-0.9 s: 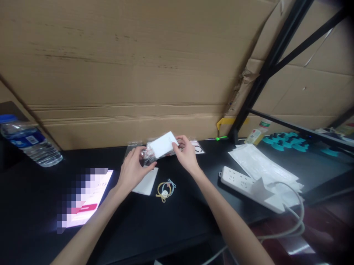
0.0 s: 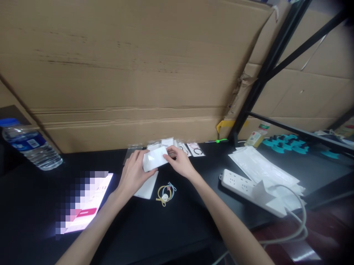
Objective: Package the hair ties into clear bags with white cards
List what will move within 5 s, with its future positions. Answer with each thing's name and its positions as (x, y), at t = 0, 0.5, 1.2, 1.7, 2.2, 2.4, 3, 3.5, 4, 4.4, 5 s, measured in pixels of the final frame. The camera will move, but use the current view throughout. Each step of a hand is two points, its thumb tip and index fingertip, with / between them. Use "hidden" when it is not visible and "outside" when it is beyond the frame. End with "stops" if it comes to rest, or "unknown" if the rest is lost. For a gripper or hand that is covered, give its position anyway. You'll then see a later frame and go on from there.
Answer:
white backing card: (155, 158) (156, 160) (155, 164) (155, 164) (156, 164) (155, 162) (148, 161) (149, 161) (148, 159) (148, 160) (150, 161)
yellow hair tie: (164, 194) (164, 194) (164, 194) (164, 194) (164, 194) (164, 194) (162, 196) (161, 189) (163, 180) (162, 177) (169, 157)
left hand: (153, 167)/(150, 153) (154, 167)/(152, 154) (155, 169)/(157, 154) (156, 169)/(159, 155) (157, 167)/(159, 155) (157, 166)/(158, 153) (153, 163)/(149, 152) (153, 165)/(150, 150) (153, 163)/(147, 148) (153, 163)/(147, 149) (156, 166)/(150, 152)
right hand: (164, 155)/(165, 154) (163, 159)/(163, 151) (156, 167)/(158, 155) (158, 164)/(158, 158) (160, 163)/(160, 159) (159, 160)/(161, 157) (165, 192)/(166, 186) (162, 186)/(160, 179) (162, 175)/(161, 174) (161, 169)/(161, 171) (166, 151)/(164, 153)

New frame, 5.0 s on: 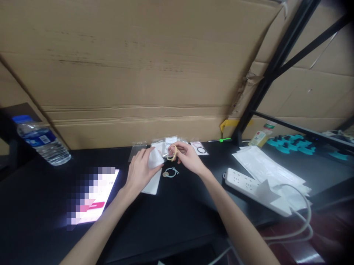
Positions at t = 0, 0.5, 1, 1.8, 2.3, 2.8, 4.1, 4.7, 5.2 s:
white backing card: (155, 158) (161, 163) (160, 162) (159, 162) (160, 162) (160, 162) (160, 163) (158, 169) (157, 163)
clear plastic bag: (155, 158) (161, 163) (160, 162) (159, 162) (160, 162) (160, 162) (160, 163) (158, 169) (157, 163)
yellow hair tie: (174, 154) (173, 155) (168, 153) (168, 156) (170, 160) (165, 161) (163, 164) (162, 166) (158, 165)
left hand: (160, 163)/(155, 149) (169, 169)/(162, 154) (169, 167)/(160, 152) (167, 167)/(159, 152) (167, 168)/(161, 153) (167, 167)/(160, 153) (169, 168)/(161, 154) (155, 151)/(172, 166) (150, 149)/(170, 159)
right hand: (171, 148)/(169, 150) (173, 150)/(168, 149) (173, 147)/(167, 147) (172, 151)/(167, 151) (172, 151)/(168, 152) (168, 155)/(165, 155) (165, 162)/(164, 161) (164, 159)/(166, 158) (166, 155)/(165, 152)

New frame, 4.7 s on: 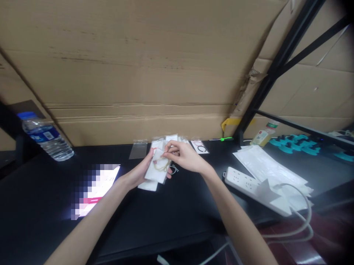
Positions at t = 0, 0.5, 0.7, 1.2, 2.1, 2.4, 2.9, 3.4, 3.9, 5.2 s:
white backing card: (158, 166) (157, 161) (156, 161) (156, 160) (156, 160) (162, 155) (166, 162) (160, 166) (160, 168) (174, 136)
clear plastic bag: (158, 166) (157, 161) (156, 161) (156, 160) (156, 160) (162, 155) (166, 162) (160, 166) (160, 168) (174, 136)
yellow hair tie: (161, 163) (157, 161) (156, 163) (156, 165) (157, 167) (161, 161) (165, 167) (160, 170) (159, 173) (174, 138)
left hand: (155, 148)/(171, 163) (149, 146)/(170, 156) (152, 147)/(168, 154) (151, 146)/(169, 157) (153, 147)/(169, 159) (159, 150)/(169, 154) (166, 157)/(166, 162) (159, 153)/(158, 152) (162, 156)/(161, 154) (139, 156)/(135, 151)
right hand: (164, 156)/(165, 155) (165, 152)/(165, 149) (163, 155)/(164, 150) (161, 159)/(159, 158) (162, 162)/(158, 160) (166, 148)/(165, 137) (172, 148)/(173, 141) (169, 153)/(163, 153) (166, 157)/(164, 157) (183, 143)/(179, 142)

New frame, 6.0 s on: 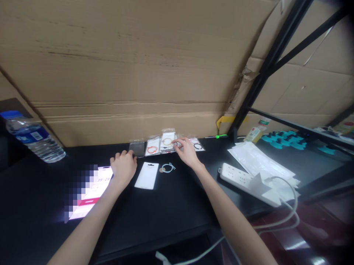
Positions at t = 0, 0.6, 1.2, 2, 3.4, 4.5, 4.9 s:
clear plastic bag: (137, 149) (141, 139) (159, 148) (156, 150) (158, 151) (159, 157) (160, 157)
left hand: (134, 157)/(132, 156) (137, 147)/(138, 147) (151, 153)/(151, 144) (155, 159)/(150, 138) (152, 162)/(151, 142) (149, 163)/(159, 150) (151, 163)/(162, 152)
right hand: (175, 146)/(172, 144) (170, 144)/(167, 142) (169, 147)/(169, 142) (159, 153)/(161, 147) (161, 152)/(162, 152) (154, 167)/(151, 158) (153, 168)/(149, 156)

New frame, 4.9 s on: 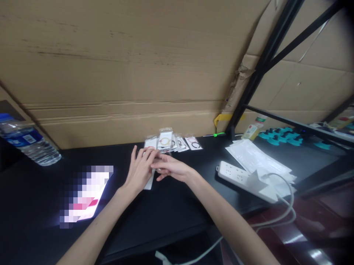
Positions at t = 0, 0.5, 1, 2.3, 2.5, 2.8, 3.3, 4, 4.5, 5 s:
white backing card: (149, 183) (149, 183) (149, 183) (157, 157) (163, 144) (161, 148) (162, 148) (157, 153) (157, 158) (157, 161)
clear plastic bag: (155, 158) (156, 158) (155, 157) (142, 147) (143, 147) (145, 148) (149, 152) (153, 155) (155, 159) (157, 160)
left hand: (149, 163)/(159, 152) (150, 165)/(158, 150) (146, 159)/(150, 150) (139, 155)/(134, 146) (140, 156)/(135, 147) (142, 157)/(138, 149) (151, 159)/(147, 149) (154, 163)/(151, 149) (155, 165)/(155, 150) (158, 166)/(158, 150)
right hand: (150, 168)/(145, 156) (149, 168)/(145, 159) (157, 152)/(151, 155) (163, 149)/(163, 150) (173, 138)/(172, 138) (169, 143)/(169, 140) (170, 142)/(173, 142) (161, 151)/(166, 151) (156, 158)/(159, 151) (157, 160)/(159, 154)

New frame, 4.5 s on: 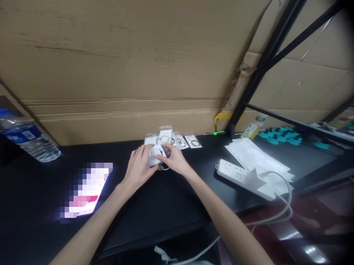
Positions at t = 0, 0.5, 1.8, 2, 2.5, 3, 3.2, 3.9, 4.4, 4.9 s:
white backing card: (156, 155) (156, 158) (146, 150) (147, 151) (153, 156) (158, 159) (158, 160) (156, 161) stops
clear plastic bag: (155, 156) (156, 158) (146, 150) (148, 151) (153, 156) (158, 159) (159, 160) (156, 161) stops
light blue hair tie: (164, 167) (164, 167) (164, 167) (163, 168) (167, 155) (164, 157) (162, 158) (158, 157) (159, 162) (158, 161)
left hand: (155, 162)/(155, 148) (158, 163)/(157, 147) (150, 154)/(143, 143) (150, 156)/(143, 144) (155, 161)/(150, 148) (166, 166)/(157, 152) (168, 166)/(158, 154) (164, 158)/(155, 151) (156, 149)/(164, 150) (148, 146)/(164, 150)
right hand: (156, 156)/(159, 149) (156, 157)/(159, 151) (169, 176)/(167, 170) (167, 169)/(166, 170) (168, 148)/(167, 149) (162, 152)/(161, 149) (162, 150)/(161, 148) (164, 153)/(161, 154) (163, 154)/(161, 153) (166, 149)/(164, 142)

